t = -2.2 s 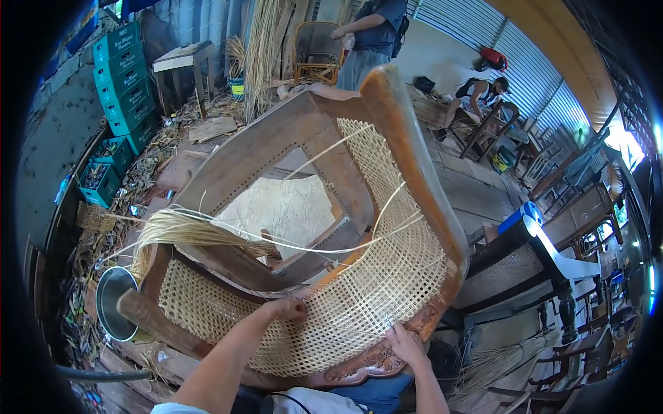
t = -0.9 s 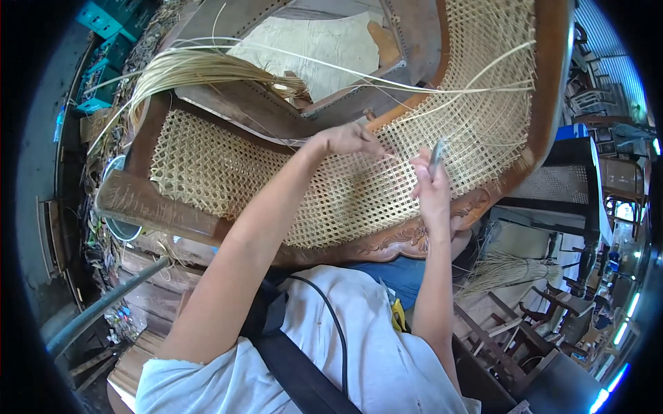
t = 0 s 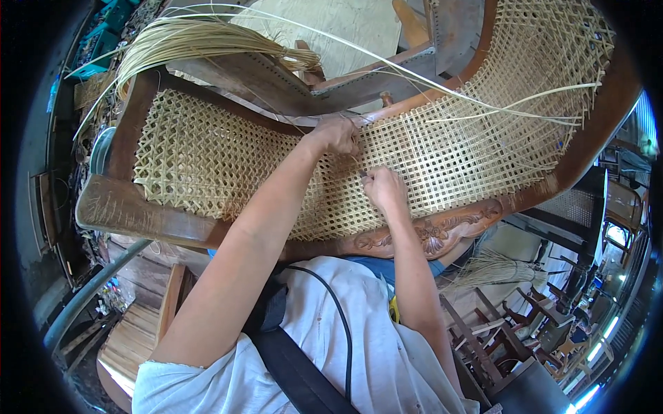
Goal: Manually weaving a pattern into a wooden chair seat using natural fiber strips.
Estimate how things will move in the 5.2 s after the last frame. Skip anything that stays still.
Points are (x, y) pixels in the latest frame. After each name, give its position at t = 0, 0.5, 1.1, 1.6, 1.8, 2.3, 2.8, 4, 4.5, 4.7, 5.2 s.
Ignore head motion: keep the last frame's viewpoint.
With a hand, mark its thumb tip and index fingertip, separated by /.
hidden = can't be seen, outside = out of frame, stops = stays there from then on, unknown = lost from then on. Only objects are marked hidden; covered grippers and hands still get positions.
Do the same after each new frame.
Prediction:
small metal weaving tool: (365, 176) (366, 175) (405, 170) (371, 180) (370, 178) (367, 177) (389, 176) (377, 185) (377, 168) (396, 176) (371, 158)
thin cane weaving strand: (356, 162) (355, 161) (377, 170) (362, 169) (364, 167) (359, 169) (361, 168) (371, 173) (365, 171) (362, 172) (359, 163)
left hand: (353, 152)/(351, 144) (354, 157)/(354, 153) (364, 172)/(369, 168) (358, 161)/(357, 160) (361, 163)/(359, 159) (353, 162)/(356, 158) (353, 167)/(355, 162) (369, 166)/(367, 162) (362, 174)/(364, 167) (356, 170)/(359, 163) (351, 164)/(350, 160)
right hand: (369, 181)/(370, 178) (369, 175)/(370, 179) (398, 184)/(399, 177) (379, 188)/(381, 192) (377, 185)/(379, 188) (376, 184)/(375, 189) (392, 192)/(392, 182) (383, 189)/(385, 193) (381, 183)/(386, 176) (396, 190)/(402, 184) (372, 167)/(375, 164)

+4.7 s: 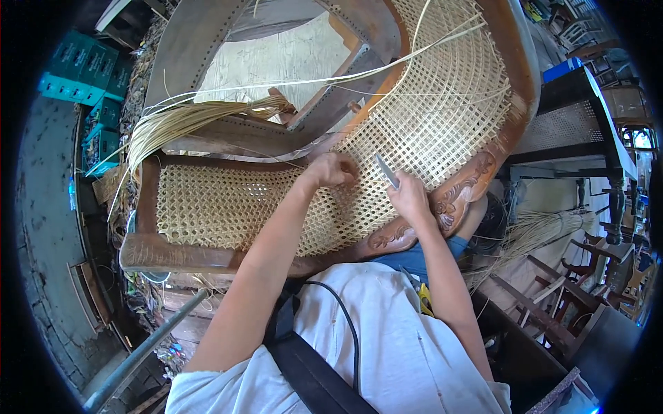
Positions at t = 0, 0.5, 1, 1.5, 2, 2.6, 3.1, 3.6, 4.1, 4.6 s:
small metal weaving tool: (387, 172) (360, 164) (434, 162) (384, 187) (381, 186) (401, 173) (391, 190) (390, 190) (385, 175) (405, 182)
thin cane weaving strand: (358, 180) (352, 173) (409, 179) (373, 175) (371, 177) (375, 166) (383, 181) (387, 186) hidden hidden
left hand: (352, 181)/(353, 173) (346, 177)/(345, 174) (396, 184)/(396, 179) (366, 171)/(364, 169) (362, 172)/(362, 166) (374, 182)/(372, 174) (377, 176)/(375, 173) (378, 183)/(380, 179) stops
right hand: (392, 185)/(397, 177) (363, 173)/(366, 168) (422, 175)/(424, 177) (389, 190)/(394, 191) (385, 188)/(387, 184) (405, 187)/(407, 178) (402, 193)/(403, 193) (393, 190)/(394, 191) (390, 189)/(392, 178) (397, 194)/(406, 194)

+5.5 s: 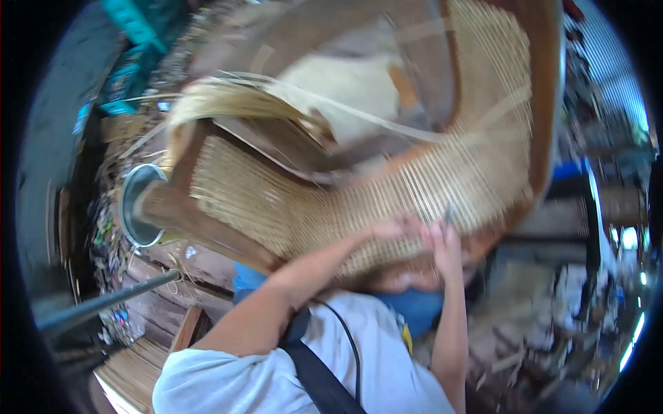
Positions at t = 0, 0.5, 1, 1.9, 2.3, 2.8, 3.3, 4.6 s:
small metal weaving tool: (448, 216) (409, 243) (410, 242) (460, 241) (416, 245) (414, 243) hidden (425, 250)
thin cane weaving strand: hidden (402, 233) (404, 235) (442, 253) (410, 237) (410, 240) (411, 237) (418, 238)
left hand: (419, 231)/(422, 233) (397, 226)/(396, 224) (399, 229)/(401, 227) (431, 249)/(434, 245) (404, 231)/(402, 229) (408, 234)/(409, 234) (406, 237)/(408, 235) (413, 230)/(410, 230)
right hand: (436, 225)/(432, 227) (418, 250)/(417, 252) (415, 244)/(414, 243) (452, 251)/(458, 246) (423, 253)/(423, 255) (421, 248)/(420, 247) (419, 242)/(421, 244) (431, 256)/(432, 254)

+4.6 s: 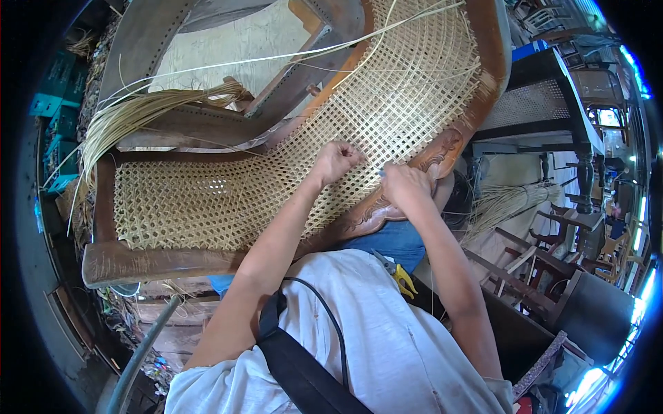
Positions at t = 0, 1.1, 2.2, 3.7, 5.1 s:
small metal weaving tool: (382, 173) hidden hidden (399, 172) (397, 196)
thin cane weaving strand: (371, 162) (371, 165) (379, 168) (389, 166) (406, 169)
left hand: (361, 156)/(358, 157) (366, 171)/(368, 168) (371, 162)/(369, 164) (380, 160)/(378, 162) (407, 192)/(413, 197)
right hand: (391, 177)/(392, 175) (381, 163)/(387, 164) (393, 170)/(394, 170) (409, 175)/(410, 177) (418, 228)/(418, 220)

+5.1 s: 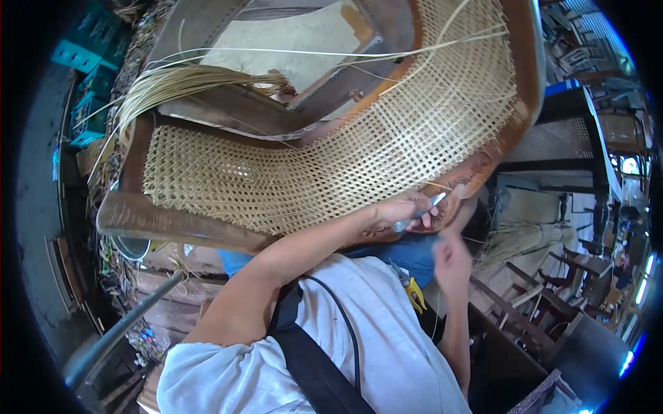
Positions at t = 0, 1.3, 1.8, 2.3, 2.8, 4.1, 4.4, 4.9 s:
small metal weaving tool: (423, 210) (434, 184) (428, 174) (420, 173) (417, 174) (289, 110) (287, 130) hidden
yellow-handled pliers: (412, 290) (426, 234) (408, 261) (410, 285) (410, 285) (404, 270) (416, 242) (301, 172)
left hand: (433, 207)/(438, 214) (433, 195)/(433, 189) (426, 186)/(425, 181) (418, 184)/(417, 180) (415, 186)/(413, 184) (286, 118)/(280, 123) (278, 139)/(274, 136) (284, 144)/(276, 141)
right hand: (438, 245)/(439, 237) (427, 207)/(427, 205) (409, 270)/(416, 260) (412, 202)/(424, 176) (407, 205)/(426, 187) (406, 289)/(407, 265) (406, 249)/(400, 235) (293, 163)/(288, 167)

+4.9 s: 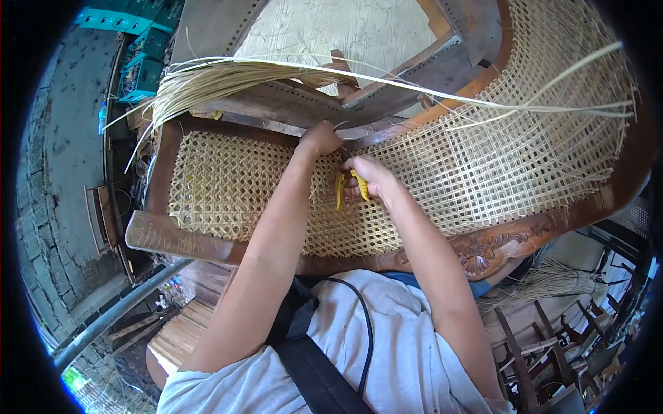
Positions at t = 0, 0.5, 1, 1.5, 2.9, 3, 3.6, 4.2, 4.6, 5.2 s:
small metal weaving tool: hidden hidden hidden hidden hidden hidden (449, 165) (472, 222) (497, 285) hidden
yellow-handled pliers: (349, 181) (375, 208) (434, 313) stops
thin cane weaving strand: hidden hidden hidden hidden hidden hidden hidden (499, 218) (499, 262) (495, 222)
left hand: (338, 140)/(331, 133) (338, 137)/(334, 133) (343, 133)/(336, 131) (345, 132)/(338, 131) (345, 129)/(341, 129) (347, 128)/(343, 127) (444, 181)/(446, 165) (453, 232)/(456, 224) (487, 258)/(486, 259) (374, 140)/(367, 132)
right hand: (344, 165)/(338, 168) (364, 188)/(360, 194) (403, 239)/(402, 236) (355, 151)/(350, 142) (364, 155)/(353, 145) (360, 153)/(350, 145) (447, 168)/(446, 161) (505, 226)/(501, 218) (491, 265)/(489, 265) (500, 223)/(504, 231)

